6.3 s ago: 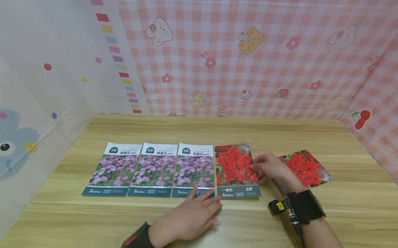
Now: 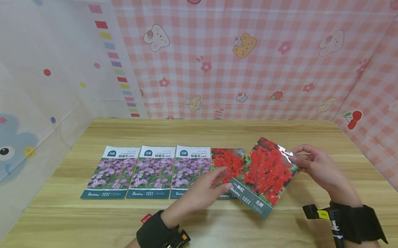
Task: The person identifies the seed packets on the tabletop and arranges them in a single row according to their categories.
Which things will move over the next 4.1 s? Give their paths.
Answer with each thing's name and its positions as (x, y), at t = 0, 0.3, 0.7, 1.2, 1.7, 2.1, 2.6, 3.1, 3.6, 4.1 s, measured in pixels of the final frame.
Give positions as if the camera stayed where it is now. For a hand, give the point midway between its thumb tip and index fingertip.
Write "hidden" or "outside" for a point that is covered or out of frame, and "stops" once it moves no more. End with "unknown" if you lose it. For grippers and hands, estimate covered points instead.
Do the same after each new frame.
red flower seed packet: (266, 176) (256, 182) (251, 187) (247, 182) (240, 168) (239, 167) (241, 165) (267, 151) (273, 166) (272, 171)
left hand: (228, 172) (224, 173) (223, 181) (222, 182) (219, 176) (218, 176) (220, 175) (231, 187) (235, 214) unknown
right hand: (285, 155) (274, 158) (269, 159) (264, 155) (254, 170) (255, 172) (257, 166) (280, 154) (284, 163) (285, 171)

